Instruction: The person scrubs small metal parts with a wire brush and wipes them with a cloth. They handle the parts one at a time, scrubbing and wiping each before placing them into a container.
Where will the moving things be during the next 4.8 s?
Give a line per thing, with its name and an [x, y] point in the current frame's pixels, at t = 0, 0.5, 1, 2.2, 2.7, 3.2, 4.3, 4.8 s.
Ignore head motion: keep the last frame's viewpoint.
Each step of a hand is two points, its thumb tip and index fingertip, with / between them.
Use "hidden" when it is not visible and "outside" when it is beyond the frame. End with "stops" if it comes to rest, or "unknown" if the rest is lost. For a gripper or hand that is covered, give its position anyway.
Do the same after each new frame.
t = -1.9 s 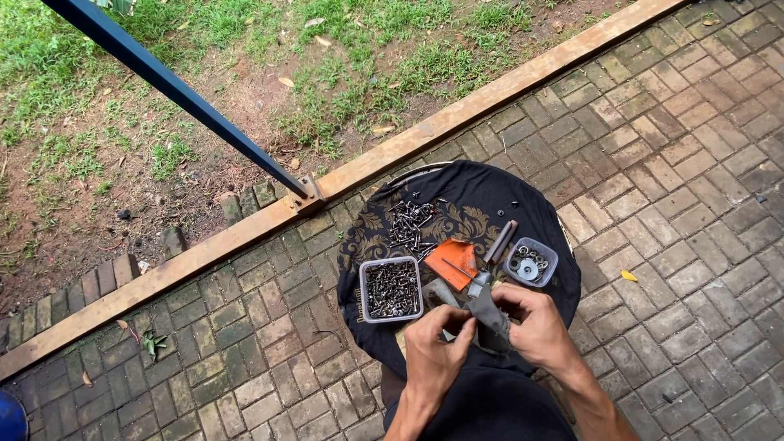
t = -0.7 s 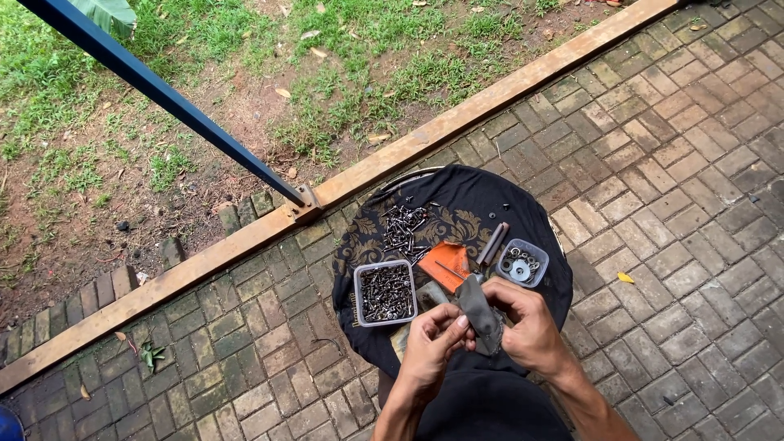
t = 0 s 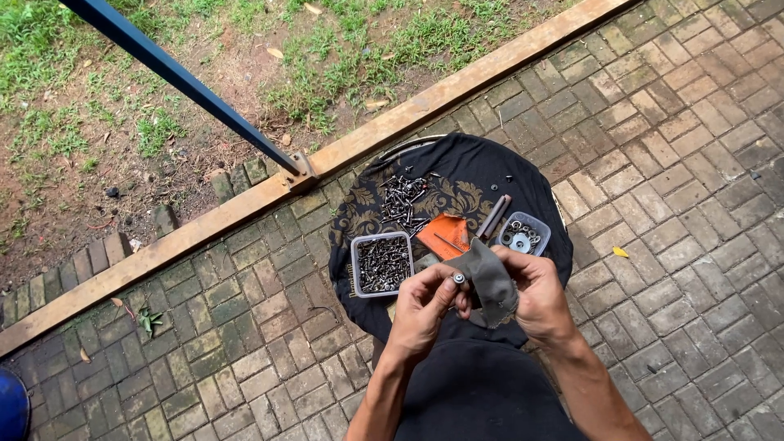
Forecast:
grey cloth: [489, 282] [482, 282] [496, 302] [488, 305] [492, 305] [487, 302] [474, 291] [474, 292]
small metal bolt: [459, 279] [463, 281] [470, 293] [470, 294] [474, 293] hidden [461, 289] [460, 290]
left hand: [456, 280]/[466, 288] [461, 284]/[462, 279] [465, 293]/[464, 291] [449, 286]/[472, 295] [474, 292]/[474, 292] [451, 291]/[468, 292] [449, 284]/[463, 278] [446, 286]/[461, 286]
right hand: [473, 283]/[474, 276] [476, 294]/[478, 287] [528, 328]/[491, 298] [476, 285]/[474, 295] [483, 286]/[481, 295] [466, 293]/[474, 296] [472, 292]/[471, 287] [469, 295]/[470, 289]

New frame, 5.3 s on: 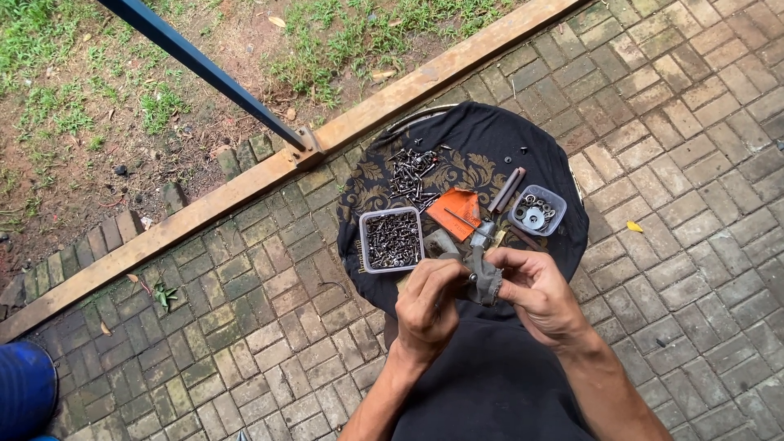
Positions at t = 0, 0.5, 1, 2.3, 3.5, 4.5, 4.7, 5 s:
grey cloth: [485, 277] [487, 286] [486, 288] [482, 279] [501, 277] [506, 280] [505, 291] [470, 240]
small metal bolt: [472, 277] [474, 288] [472, 291] [473, 284] [491, 277] [499, 288] [497, 284] [443, 269]
left hand: [453, 268]/[468, 272] [454, 276]/[472, 283] [461, 284]/[470, 287] [471, 275]/[474, 281] [487, 276]/[492, 279] [498, 288]/[495, 291] [494, 287]/[491, 286] [445, 272]/[439, 266]
right hand: [483, 277]/[479, 273] [487, 288]/[482, 284] [486, 288]/[483, 285] [474, 277]/[477, 271] [502, 274]/[500, 284] [500, 273]/[508, 291] [495, 256]/[502, 277] [478, 229]/[488, 223]

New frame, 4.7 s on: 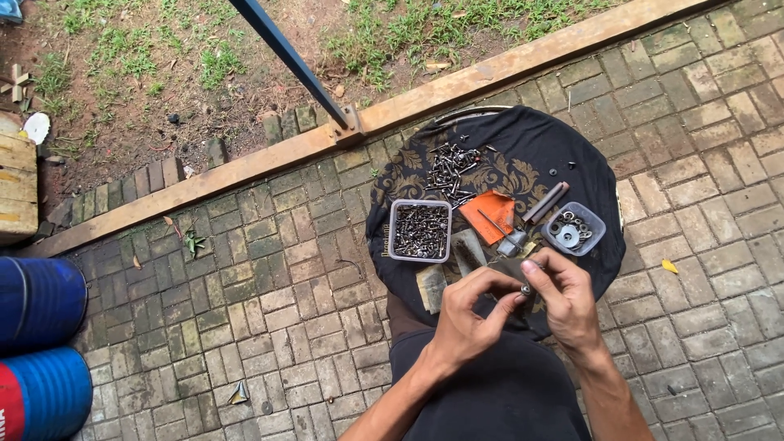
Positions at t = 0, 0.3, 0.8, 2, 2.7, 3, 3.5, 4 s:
grey cloth: [529, 300] [501, 244] [491, 238] stops
small metal bolt: [526, 290] [472, 266] hidden [385, 207] hidden hidden hidden hidden
left hand: [522, 293]/[519, 291] [474, 269]/[469, 262] [398, 215]/[390, 207] [382, 208]/[383, 203] [388, 211]/[391, 205] [392, 236]/[393, 231] [404, 242]/[397, 235] [403, 223]/[401, 231]
right hand: [527, 263]/[530, 285] [512, 234]/[523, 231] [483, 285]/[500, 280] stops

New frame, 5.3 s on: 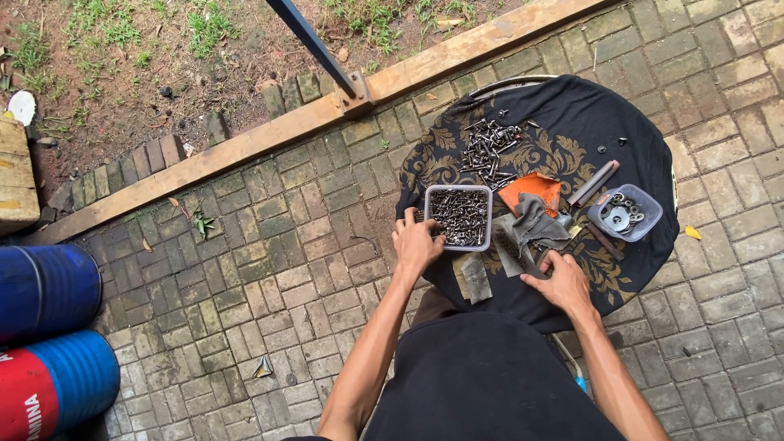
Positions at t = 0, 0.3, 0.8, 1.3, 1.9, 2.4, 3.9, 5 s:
wooden wire brush: [523, 258] [523, 258] [523, 258] [523, 258] [523, 258] [526, 260] [538, 271] [627, 215]
small metal bolt: hidden hidden hidden hidden hidden [462, 213] [537, 237] [539, 225]
left hand: [443, 239]/[440, 230] [442, 239]/[439, 234] [437, 234]/[435, 232] [443, 242]/[439, 238] [445, 215]/[443, 213] [457, 205]/[460, 205] [541, 233]/[545, 236] [539, 232]/[536, 226]
right hand: [524, 279]/[544, 273] [523, 279]/[544, 273] [524, 279]/[544, 274] [523, 278]/[544, 273] [523, 279]/[545, 273] [526, 279]/[545, 274] [572, 255]/[525, 306] [634, 204]/[588, 221]

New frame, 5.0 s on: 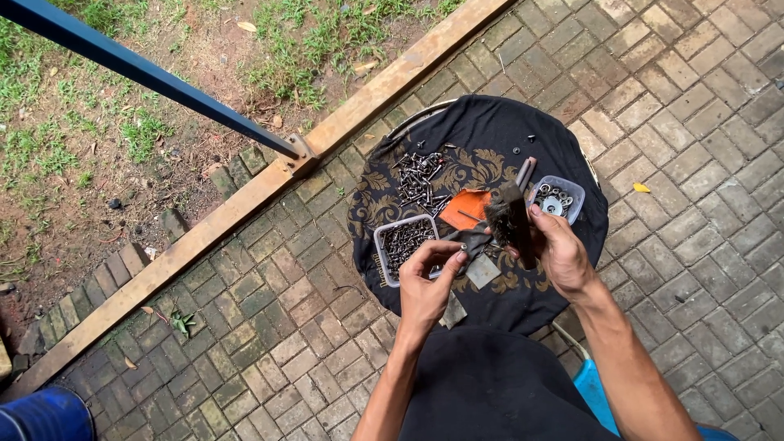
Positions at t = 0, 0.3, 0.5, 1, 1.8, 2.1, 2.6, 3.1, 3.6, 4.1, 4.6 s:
wooden wire brush: [514, 227] [535, 249] [510, 307] [543, 261] [520, 349] [517, 356] [520, 314] [518, 340] [516, 378] [515, 309] [527, 280]
small metal bolt: [463, 247] [474, 255] [480, 268] [498, 299] [496, 310] [490, 315] [488, 320] [494, 324] [489, 325] [486, 323] [482, 327]
left hand: [465, 254]/[462, 249] [473, 257]/[473, 253] [479, 260]/[481, 263] [485, 293]/[495, 299] [490, 308]/[493, 316] [480, 312]/[488, 321] [478, 314]/[487, 324] [484, 320]/[494, 328] [479, 319]/[483, 330] stops
right hand: [533, 206]/[504, 231] [532, 212]/[500, 242] [498, 277]/[485, 248] [545, 232]/[531, 215] [507, 315]/[494, 296] [502, 320]/[489, 301] [515, 280]/[508, 262] [511, 300]/[504, 286] [495, 331]/[500, 323] [507, 276]/[496, 257] [520, 249]/[511, 234]

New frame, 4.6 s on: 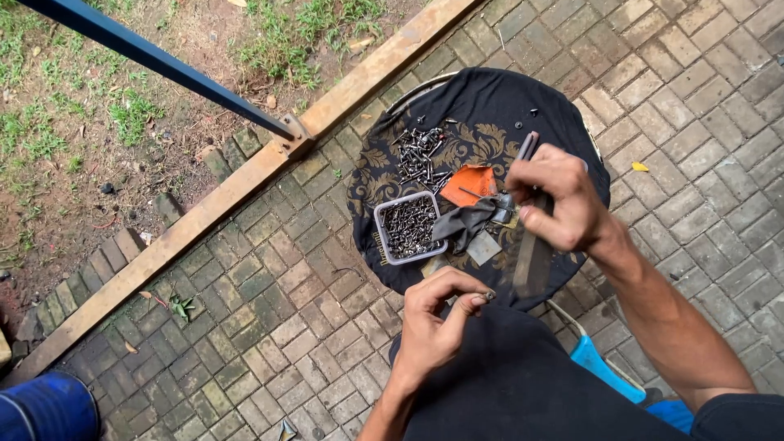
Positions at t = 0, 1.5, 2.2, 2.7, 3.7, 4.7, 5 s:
wooden wire brush: [534, 249] [520, 332] [524, 304] [522, 341] [543, 299] [532, 284] [511, 327]
small metal bolt: [489, 295] [499, 298] [495, 316] [496, 316] [507, 320] [489, 310] [474, 285]
left hand: [482, 289]/[487, 296] [491, 294]/[495, 300] [486, 310]/[494, 317] [488, 309]/[494, 318] [491, 315]/[504, 320] [482, 308]/[487, 312] [471, 286]/[467, 291]
right hand: [528, 217]/[518, 203] [508, 288]/[505, 276] [515, 267]/[516, 254] [510, 300]/[510, 285] [535, 263]/[532, 250] [523, 252]/[522, 241] [477, 287]/[491, 284]

